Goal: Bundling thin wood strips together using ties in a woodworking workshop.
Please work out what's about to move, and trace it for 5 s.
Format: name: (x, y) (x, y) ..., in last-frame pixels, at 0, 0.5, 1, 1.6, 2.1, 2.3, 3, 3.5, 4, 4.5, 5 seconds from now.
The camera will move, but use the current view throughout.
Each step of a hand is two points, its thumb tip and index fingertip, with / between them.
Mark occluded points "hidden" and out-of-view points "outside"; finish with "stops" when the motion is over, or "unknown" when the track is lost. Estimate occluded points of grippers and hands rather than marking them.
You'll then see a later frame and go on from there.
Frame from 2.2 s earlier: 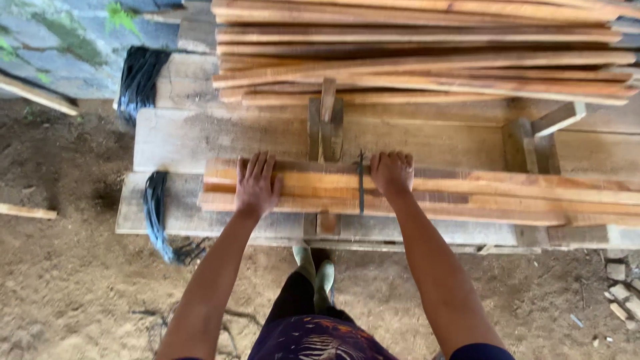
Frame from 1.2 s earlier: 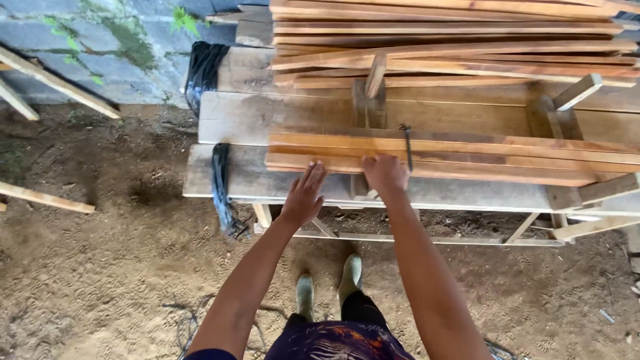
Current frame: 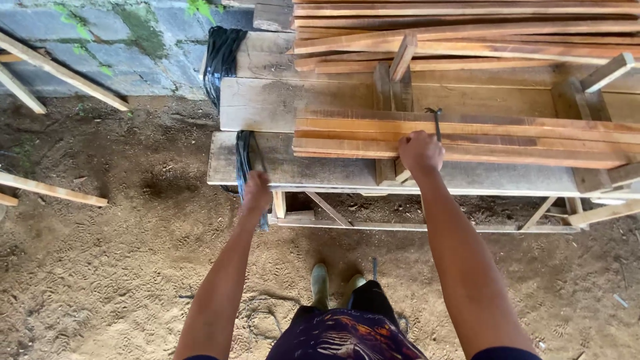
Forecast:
bundle of thin wood strips: (502, 141) (512, 148) (512, 148) (512, 148) (512, 148) (512, 148) (512, 152) (521, 150) (535, 138) stops
black plastic tie strip: (260, 180) (348, 213) (461, 215) (523, 180) (543, 142) (556, 132) (545, 117) (552, 123) (544, 131) (539, 136) (563, 143)
left hand: (266, 179)/(262, 179) (359, 194)/(349, 188) (455, 210)/(454, 206) (506, 176)/(505, 174) (508, 130)/(508, 129) (522, 125)/(513, 122) (551, 185)/(546, 133) (537, 180)/(542, 136) (531, 180)/(537, 158) (544, 186)/(539, 177) (554, 170)/(554, 168)
right hand: (405, 142)/(410, 147) (383, 186)/(379, 169) (478, 224)/(469, 221) (546, 203)/(542, 181) (582, 158)/(573, 152) (597, 147)/(589, 143) (556, 121)/(549, 128) (557, 123)/(553, 132) (548, 131)/(542, 133) stops

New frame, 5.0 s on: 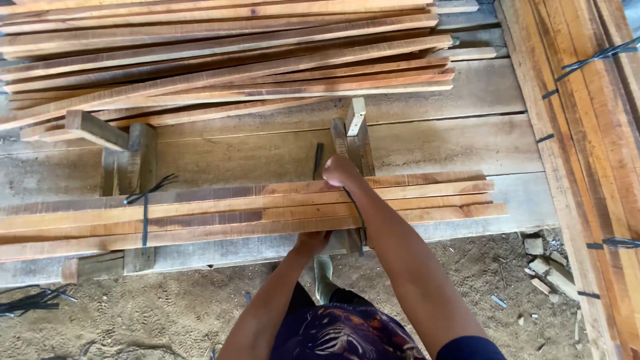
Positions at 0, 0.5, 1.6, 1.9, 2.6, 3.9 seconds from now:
black plastic tie strip: (345, 190) (353, 220) (335, 219) (330, 204) (327, 193) (332, 194)
left hand: (335, 222)/(331, 221) (327, 247)/(342, 236) (338, 237)/(338, 237) (332, 184)/(332, 190) (331, 166)/(326, 171) (336, 170)/(336, 175)
right hand: (326, 176)/(328, 180) (334, 195)/(331, 190) (339, 200)/(334, 195) (333, 176)/(332, 168) (336, 161)/(339, 154) (339, 167)/(343, 168)

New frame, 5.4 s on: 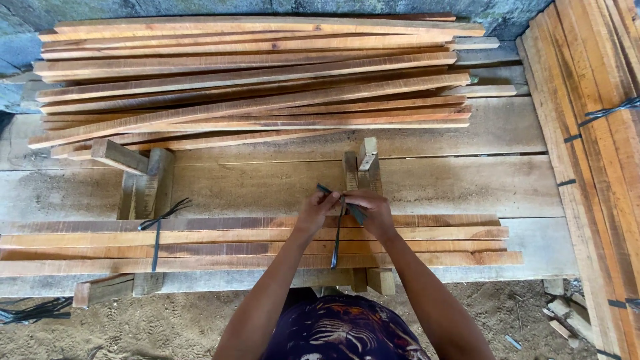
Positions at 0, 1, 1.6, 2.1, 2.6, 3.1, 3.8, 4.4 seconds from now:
left hand: (339, 190)/(336, 202) (318, 185)/(328, 201) (327, 203)/(330, 225) (321, 206)/(330, 223) (324, 208)/(328, 224) (331, 231)/(333, 212) (342, 225)/(337, 206) (319, 237)/(343, 226)
right hand: (347, 203)/(341, 195) (344, 180)/(340, 188) (340, 161)/(335, 176) (313, 174)/(317, 186) (316, 176)/(321, 187) (327, 176)/(326, 186) (339, 186)/(337, 194) (342, 185)/(339, 192)

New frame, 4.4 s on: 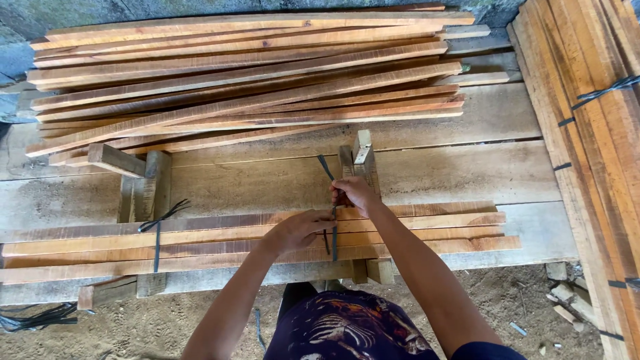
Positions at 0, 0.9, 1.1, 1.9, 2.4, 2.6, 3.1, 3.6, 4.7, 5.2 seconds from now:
black plastic tie strip: (334, 218) (326, 220) (326, 219) (328, 224) (325, 220) (328, 227) (328, 229) (331, 231) stops
left hand: (313, 233)/(336, 221) (312, 205)/(319, 215) (312, 205)/(322, 216) (311, 203)/(322, 211) (315, 207)/(322, 214) (315, 214)/(324, 220) (314, 212)/(322, 221) (324, 218)/(330, 227) stops
right hand: (334, 181)/(332, 188) (338, 169)/(341, 177) (327, 161)/(332, 169) (313, 181)/(318, 188) (310, 174)/(317, 188) (309, 190)/(316, 197) (313, 185)/(318, 196) (314, 178)/(323, 193) (316, 182)/(320, 194) (315, 185)/(320, 196)

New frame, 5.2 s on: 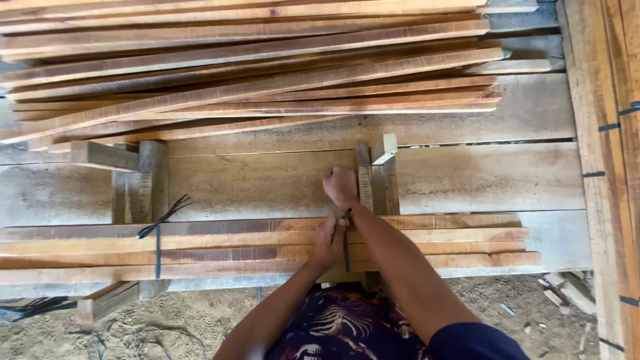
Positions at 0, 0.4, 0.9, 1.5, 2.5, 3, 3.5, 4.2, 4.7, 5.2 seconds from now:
black plastic tie strip: (345, 229) (344, 218) (344, 221) (342, 220) (344, 220) (346, 223) (345, 223) (345, 224) (344, 221) (343, 216)
left hand: (341, 217)/(347, 227) (341, 196)/(344, 194) (329, 189)/(335, 199) (338, 222)/(336, 206) (351, 212)/(347, 216) (350, 220)/(346, 213) (347, 214)/(348, 215) (349, 226)/(344, 213) (344, 220)/(335, 212) (337, 218)/(337, 213)
right hand: (327, 172)/(331, 183) (368, 177)/(368, 189) (355, 228)/(348, 218) (352, 227)/(341, 214) (372, 221)/(359, 200) (351, 206)/(350, 171) (350, 225)/(348, 207) (353, 225)/(348, 216) (346, 222)/(350, 219) (347, 206)/(351, 212)

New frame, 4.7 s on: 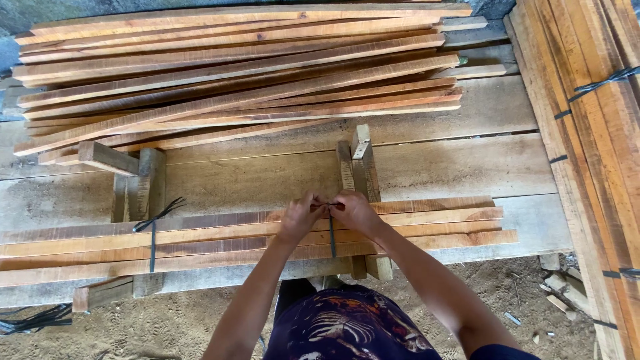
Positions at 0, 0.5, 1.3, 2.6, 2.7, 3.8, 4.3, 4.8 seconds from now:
black plastic tie strip: (331, 215) (330, 212) (331, 212) (329, 216) (329, 216) (363, 183) stops
left hand: (328, 208)/(320, 202) (322, 206)/(321, 201) (329, 208)/(326, 210) (319, 208)/(318, 221) (319, 208)/(318, 221) (222, 225)/(217, 202) (211, 253)/(208, 215) (202, 246)/(209, 212)
right hand: (329, 208)/(333, 206) (332, 198)/(336, 205) (335, 204)/(333, 201) (323, 184)/(337, 195) (322, 185)/(337, 194) (316, 219)/(328, 193) (339, 243)/(327, 208) (341, 245)/(327, 206)

